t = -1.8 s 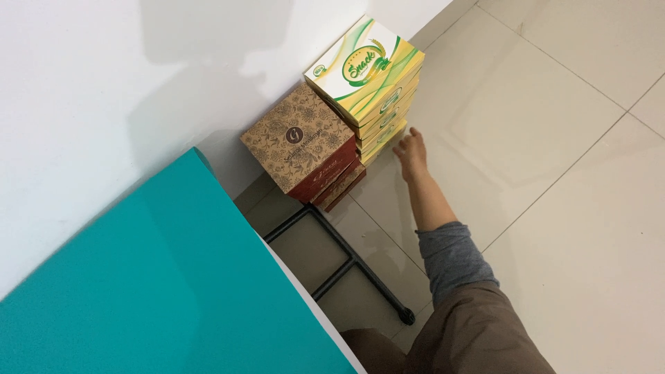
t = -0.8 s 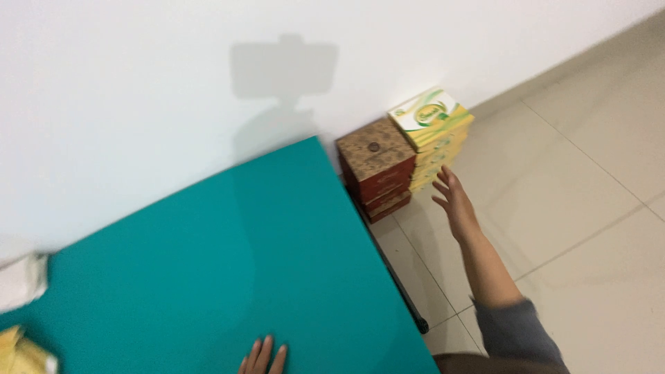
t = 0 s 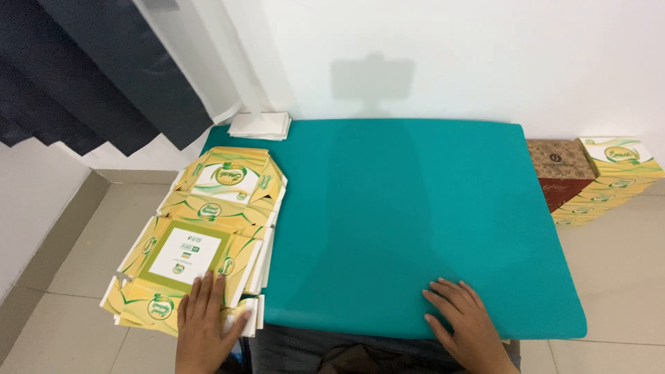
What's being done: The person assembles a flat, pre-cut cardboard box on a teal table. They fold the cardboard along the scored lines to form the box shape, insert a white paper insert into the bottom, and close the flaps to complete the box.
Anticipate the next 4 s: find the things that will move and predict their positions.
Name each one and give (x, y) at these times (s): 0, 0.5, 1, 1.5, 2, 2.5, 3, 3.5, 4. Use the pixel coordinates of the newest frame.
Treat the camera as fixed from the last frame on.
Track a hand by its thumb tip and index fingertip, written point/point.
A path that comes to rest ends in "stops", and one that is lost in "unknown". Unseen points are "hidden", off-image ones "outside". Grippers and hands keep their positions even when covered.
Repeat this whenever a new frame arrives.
flat yellow and white cardboard snack box blank: (197, 234) (197, 234) (207, 221) (209, 223) (201, 189) (206, 127) (483, 106) (396, 194) (399, 197)
left hand: (249, 315)/(222, 275) (236, 323)/(233, 292) (199, 312)/(211, 301) (218, 295)/(213, 300) (150, 144)/(150, 153) (107, 83)/(112, 74) (313, 50)/(304, 32) (321, 226)/(315, 215) (339, 250)/(334, 241)
right hand: (428, 317)/(423, 293) (434, 313)/(428, 287) (437, 311)/(430, 285) (435, 308)/(428, 283) (436, 308)/(428, 283) (434, 306)/(427, 283) (460, 216)/(493, 177) (425, 203)/(431, 180) (461, 277)/(475, 248)

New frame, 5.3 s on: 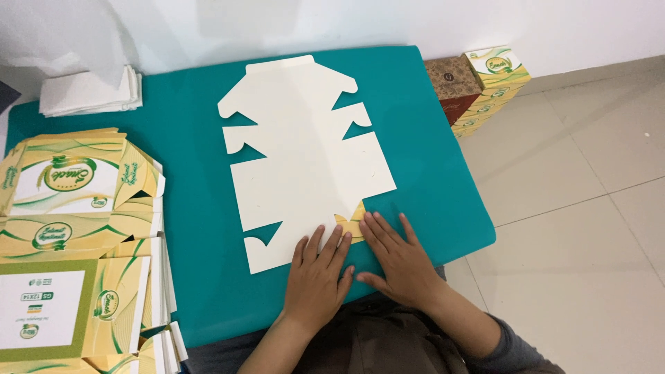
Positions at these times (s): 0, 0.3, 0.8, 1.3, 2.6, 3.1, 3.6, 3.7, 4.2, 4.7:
left hand: (354, 268)/(350, 235) (353, 266)/(344, 231) (304, 283)/(292, 250) (287, 279)/(270, 243) (270, 258)/(253, 224) (291, 267)/(282, 246) (275, 235)/(261, 249) (276, 229)/(259, 232) (321, 276)/(317, 242) (296, 281)/(291, 249)
right hand: (355, 276)/(360, 223) (357, 265)/(363, 229) (393, 226)/(394, 201) (342, 269)/(338, 233) (381, 242)/(379, 209) (383, 240)/(377, 210) (379, 209)/(391, 194) (374, 203)/(385, 186) (323, 277)/(317, 238) (360, 262)/(359, 225)

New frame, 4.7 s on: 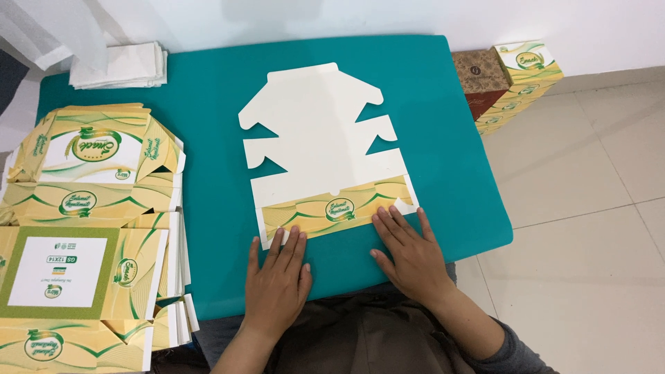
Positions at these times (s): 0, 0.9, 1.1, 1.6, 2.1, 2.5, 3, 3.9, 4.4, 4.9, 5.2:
flat yellow and white cardboard snack box blank: (322, 158) (330, 172) (329, 173) (323, 174) (319, 169) (321, 173) (319, 176) (326, 176) (327, 170) (334, 185) (332, 187)
left hand: (308, 265)/(305, 233) (320, 275)/(321, 270) (345, 280)/(342, 249) (362, 268)/(348, 228) (366, 263)/(354, 219) (367, 264)/(354, 221) (358, 259)/(344, 220) (302, 258)/(289, 220) (321, 256)/(319, 217) (323, 220)/(301, 180) (322, 250)/(303, 212)
right hand: (372, 251)/(374, 215) (402, 258)/(398, 247) (417, 231)/(417, 214) (372, 248)/(370, 208) (367, 233)/(365, 187) (362, 225)/(360, 177) (365, 251)/(369, 214) (336, 274)/(334, 232) (329, 282)/(329, 232) (332, 296)/(333, 248) (375, 290)/(382, 238)

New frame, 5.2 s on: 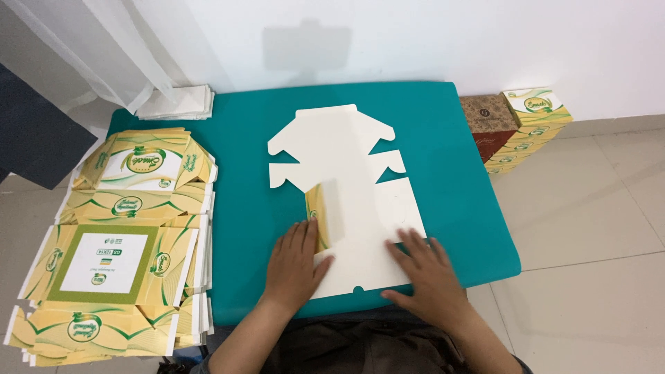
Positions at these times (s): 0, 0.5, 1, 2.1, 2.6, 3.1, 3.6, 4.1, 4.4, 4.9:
flat yellow and white cardboard snack box blank: (340, 197) (335, 222) (349, 234) (323, 196) (320, 196) (319, 195) (318, 199) (329, 198) stops
left hand: (331, 256)/(314, 220) (279, 181)/(291, 175) (294, 160)/(290, 134) (351, 296)/(354, 264) (363, 257)/(354, 215) (360, 256)/(350, 218) (324, 242)/(309, 208) (300, 244)/(285, 201) (326, 242)/(317, 206) (313, 208)/(301, 181)
right hand: (381, 294)/(385, 243) (383, 313)/(370, 287) (437, 205)/(444, 174) (386, 229)/(396, 190) (362, 253)/(353, 217) (357, 230)/(353, 191) (355, 246)/(358, 211) (386, 251)/(394, 214) stops

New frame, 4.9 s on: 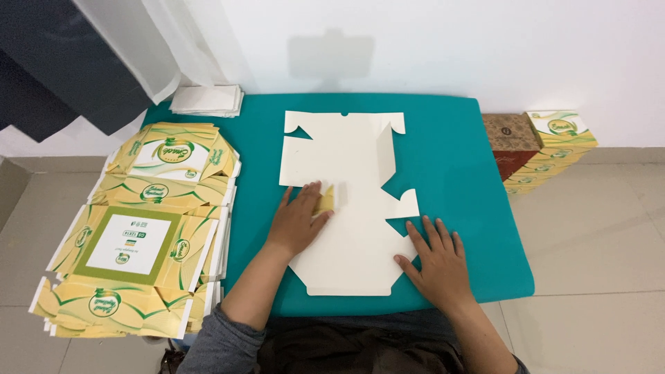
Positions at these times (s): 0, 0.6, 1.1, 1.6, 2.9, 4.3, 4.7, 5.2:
flat yellow and white cardboard snack box blank: (346, 199) (346, 197) (336, 197) (335, 195) (337, 191) (338, 190) (329, 211) (335, 206)
left hand: (329, 210)/(319, 183) (297, 210)/(284, 183) (358, 278)/(363, 248) (357, 283)/(358, 253) (301, 268)/(283, 245) (331, 251)/(321, 222) (375, 312)/(365, 261) (395, 272)/(397, 239)
right hand: (399, 259)/(409, 224) (407, 247)/(425, 219) (375, 274)/(382, 239) (366, 319)/(364, 270) (387, 279)/(395, 248) (379, 278)/(373, 270) (428, 233)/(424, 227) (440, 221)/(437, 201)

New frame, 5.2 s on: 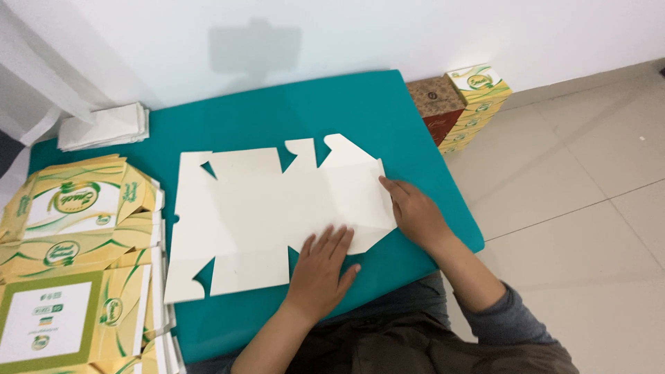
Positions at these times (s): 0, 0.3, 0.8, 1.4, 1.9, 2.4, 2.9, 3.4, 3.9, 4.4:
flat yellow and white cardboard snack box blank: (283, 213) (279, 212) (276, 213) (289, 221) (284, 229) (296, 222) (283, 222) (289, 225) (284, 226) (316, 207)
left hand: (358, 265)/(352, 231) (365, 278)/(362, 243) (363, 277)/(360, 241) (372, 286)/(371, 246) (311, 253)/(300, 210) (329, 248)/(302, 192) (292, 247)/(290, 214) (312, 270)/(303, 233) (309, 269)/(294, 227) (293, 283)/(281, 246)
right hand: (390, 200)/(383, 181) (383, 247)/(380, 212) (365, 206)/(365, 167) (408, 195)/(410, 196) (398, 224)/(405, 226) (383, 202)/(378, 175) (345, 286)/(334, 239) (334, 211)/(334, 169) (321, 270)/(333, 225) (422, 188)/(428, 213)

